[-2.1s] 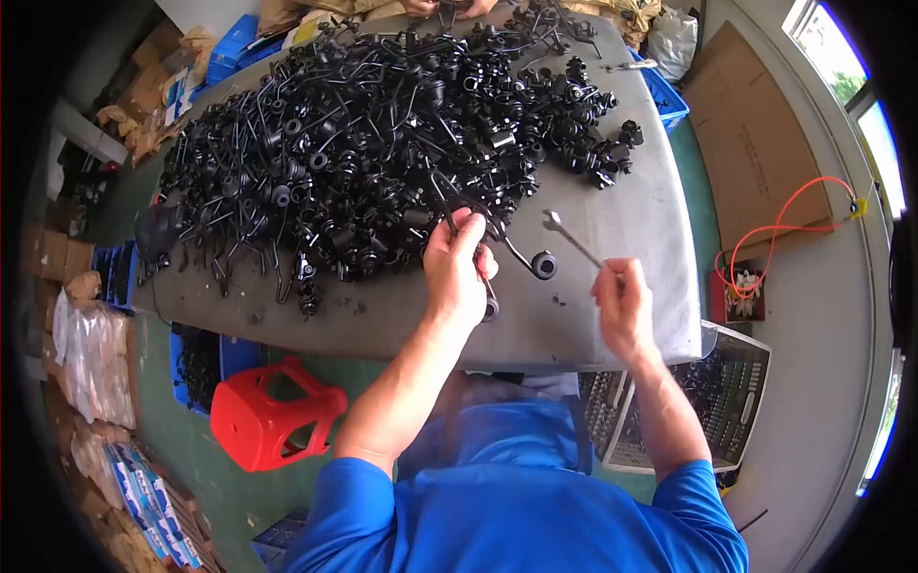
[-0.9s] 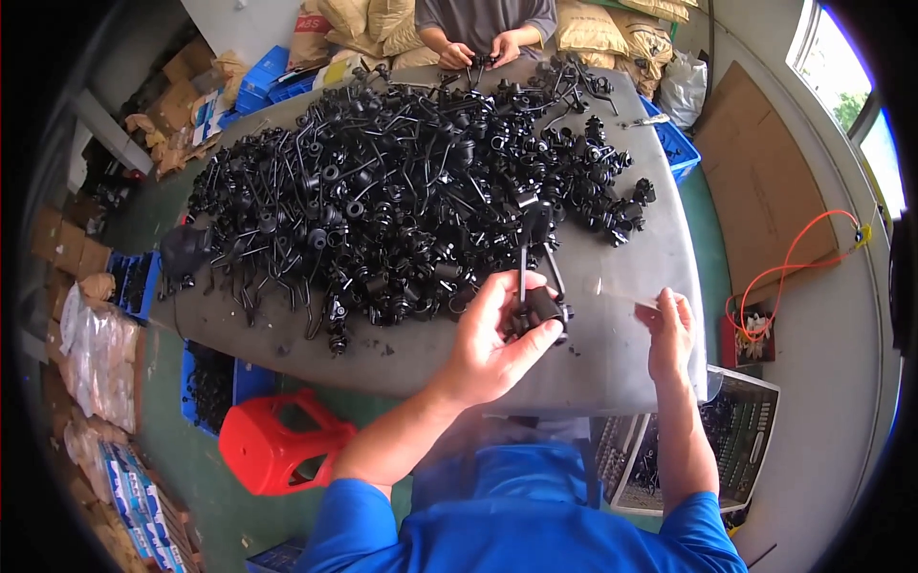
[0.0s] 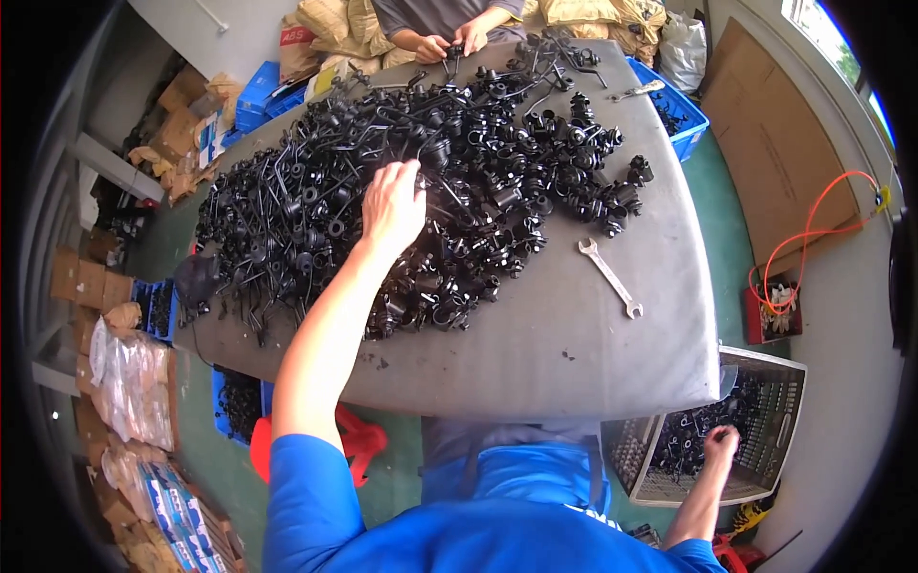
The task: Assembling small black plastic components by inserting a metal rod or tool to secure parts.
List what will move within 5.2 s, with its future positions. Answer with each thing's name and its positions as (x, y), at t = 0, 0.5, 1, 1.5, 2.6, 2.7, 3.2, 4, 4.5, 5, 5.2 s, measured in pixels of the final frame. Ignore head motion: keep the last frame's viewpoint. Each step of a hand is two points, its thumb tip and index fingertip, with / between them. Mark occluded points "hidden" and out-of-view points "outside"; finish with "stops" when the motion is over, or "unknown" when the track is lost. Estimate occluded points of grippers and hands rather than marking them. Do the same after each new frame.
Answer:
black V-shaped wire spring: hidden hidden hidden hidden (569, 341) (562, 324) (548, 310) stops
left hand: (420, 191)/(413, 164) (402, 144)/(389, 144) (372, 171)/(364, 164) (402, 157)/(391, 151) (550, 312)/(560, 308) (552, 295)/(563, 279) (515, 266)/(512, 249) (572, 303)/(564, 278) (573, 304)/(564, 279) (577, 305)/(567, 279) (584, 301)/(577, 275)
right hand: (730, 423)/(729, 428) (738, 415)/(741, 418) (770, 394)/(772, 389) (757, 373)/(759, 366) (609, 354)/(622, 322) (586, 369)/(593, 342) (556, 361)/(570, 320) (597, 317)/(595, 311) (603, 316)/(601, 311) (610, 314)/(609, 304) (617, 312)/(616, 304)

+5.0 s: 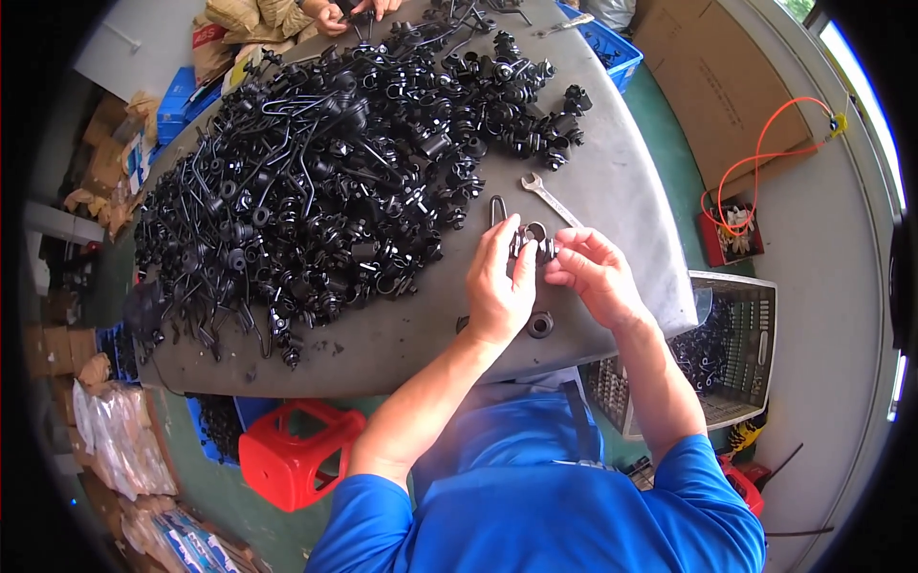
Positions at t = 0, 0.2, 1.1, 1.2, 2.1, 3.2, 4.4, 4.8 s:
black ring clamp with bolt: (534, 244) (543, 240) (561, 245) (556, 250) (517, 260) (504, 261) stops
small black nut: hidden (559, 246) (593, 268) hidden hidden hidden hidden hidden
left hand: (529, 246)/(513, 220) (536, 241)/(523, 214) (562, 249)/(555, 211) (563, 259)/(549, 216) (506, 283)/(511, 252) (478, 263)/(484, 254) stops
right hand: (566, 251)/(564, 240) (574, 247)/(571, 239) (576, 264)/(582, 225) (565, 278)/(568, 234) (535, 278)/(522, 243) (501, 283)/(491, 247) (506, 280)/(500, 241) (503, 283)/(499, 244)

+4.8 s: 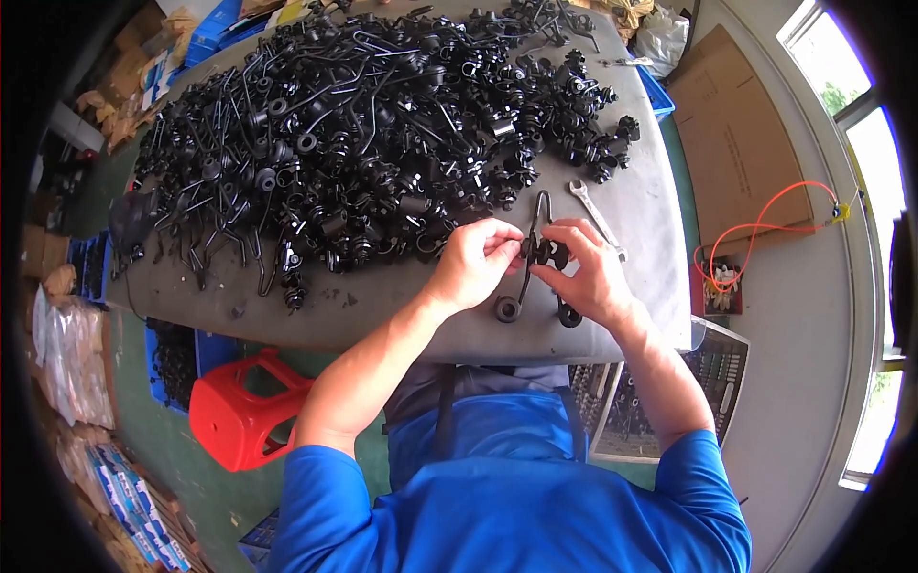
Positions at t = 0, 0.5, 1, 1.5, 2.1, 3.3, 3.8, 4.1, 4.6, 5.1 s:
small black clamp plate: hidden hidden hidden hidden (595, 255) (563, 253) (604, 258) (567, 250) (559, 260) hidden
left hand: (514, 244)/(521, 237) (520, 248)/(524, 235) (524, 245)/(529, 234) (525, 237)/(528, 228) (545, 241)/(533, 221) (554, 248)/(533, 219) (544, 234)/(534, 220) (530, 208)/(537, 220) (558, 252)/(538, 220) (547, 250)/(549, 230)
right hand: (541, 270)/(548, 233) (540, 267)/(547, 232) (539, 259)/(543, 233) (543, 265)/(541, 234) (599, 266)/(606, 247) (568, 251)/(570, 249) (612, 254)/(613, 240) (575, 257)/(579, 246) (563, 259)/(560, 255) (610, 281)/(612, 274)

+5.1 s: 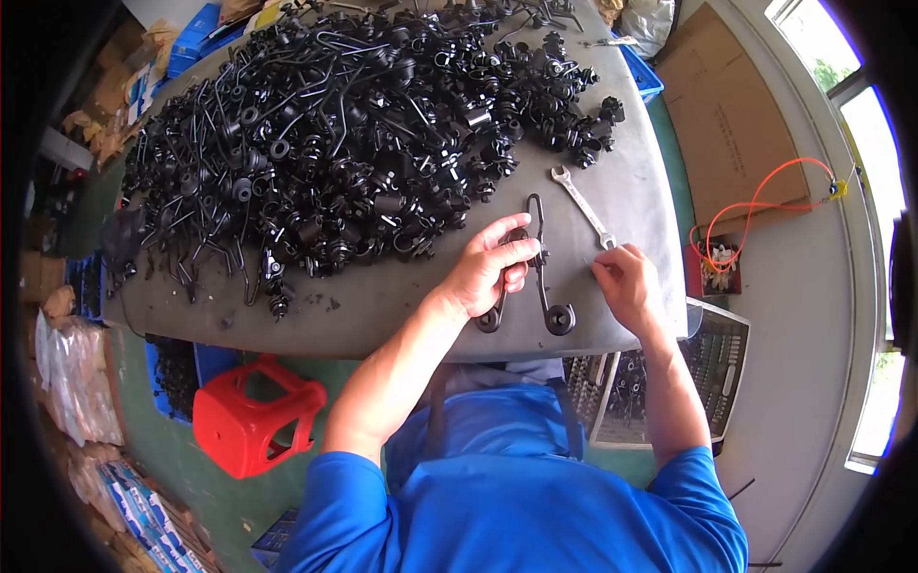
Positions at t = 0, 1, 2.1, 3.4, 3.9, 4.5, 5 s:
silver open-end wrench: (584, 208) (584, 208) (584, 208) (537, 243) (544, 232) (553, 220) (553, 220)
black V-shaped wire spring: (531, 265) (536, 265) (538, 260) (453, 194) (560, 264) (629, 228) (700, 347)
black ring clamp with bolt: (522, 249) (532, 253) (532, 254) (464, 207) (524, 315) (612, 268) (703, 362)
small black nut: (598, 264) (550, 256) hidden (485, 204) hidden hidden hidden
left hand: (529, 242)/(532, 220) (533, 231)/(532, 218) (536, 229)/(530, 216) (480, 213)/(451, 177) (554, 336)/(564, 283) (635, 285)/(634, 218) (386, 116)/(420, 97)
right hand: (599, 270)/(601, 261) (559, 247)/(559, 257) (556, 253)/(554, 282) (566, 283)/(569, 270) (579, 262)/(573, 290) (591, 288)/(589, 284) (712, 352)/(709, 356)

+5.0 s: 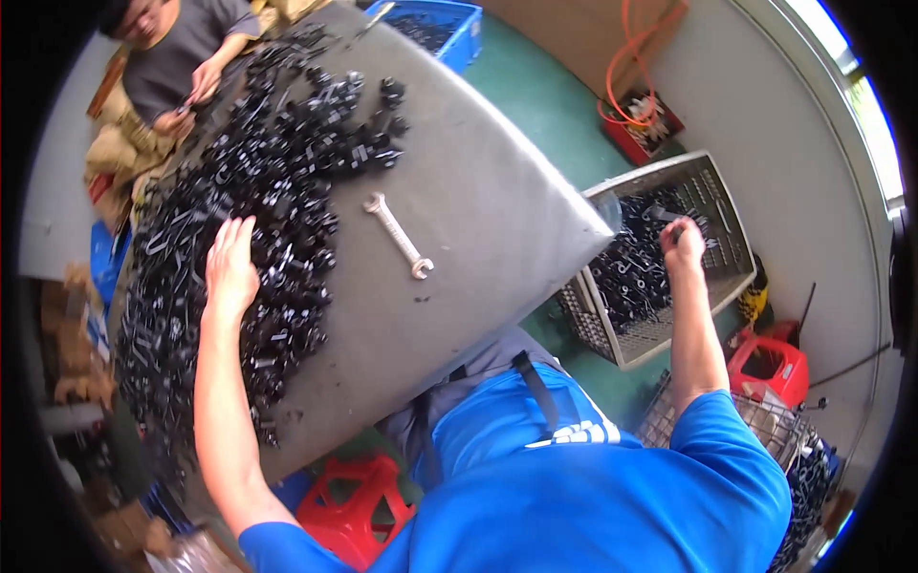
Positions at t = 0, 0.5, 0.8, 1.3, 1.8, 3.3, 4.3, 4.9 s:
silver open-end wrench: (399, 235) (399, 235) (399, 235) (399, 235) (419, 208) (496, 175) stops
black V-shaped wire spring: (666, 219) (636, 283) hidden hidden hidden hidden hidden hidden
black ring clamp with bolt: (678, 232) (638, 297) hidden hidden hidden hidden hidden hidden
black V-shaped wire spring: hidden hidden hidden (173, 275) (169, 234) (325, 357) stops
black ring clamp with bolt: hidden hidden hidden hidden hidden (401, 243) (449, 234) (448, 239)
left hand: (236, 255)/(247, 220) (225, 272)/(235, 233) (190, 264)/(189, 255) (165, 257)/(156, 277) (182, 236)/(179, 233) (424, 245)/(413, 220) (440, 222)/(441, 220) (431, 223)/(434, 221)
right hand: (681, 216)/(680, 223) (633, 297)/(630, 290) (644, 261)/(646, 258) (597, 159)/(600, 140) (456, 221)/(440, 200) (430, 261)/(396, 232) (466, 212)/(460, 219) (461, 223)/(453, 230)

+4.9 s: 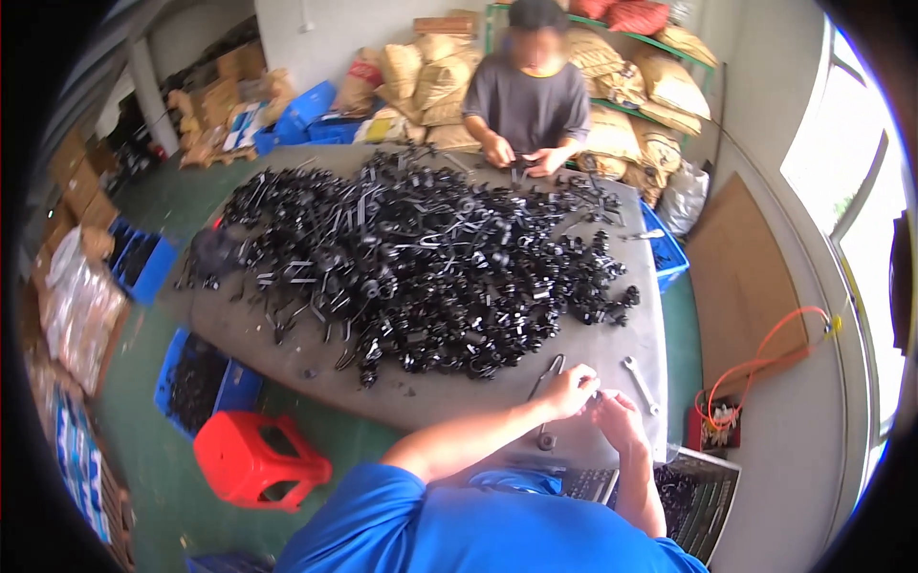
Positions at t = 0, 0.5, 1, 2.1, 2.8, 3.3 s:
black ring clamp with bolt: (595, 395) (601, 396) (604, 388) (565, 369) (542, 391) (547, 389)
left hand: (599, 381)/(596, 380) (603, 386)/(599, 383) (601, 386)/(594, 372) (552, 354)/(554, 347) (541, 387)/(541, 371) (547, 382)/(549, 368)
right hand: (609, 394)/(602, 394) (607, 399)/(608, 394) (611, 402)/(615, 384) (551, 376)/(563, 356) (574, 396)/(588, 374) (585, 395)/(589, 388)

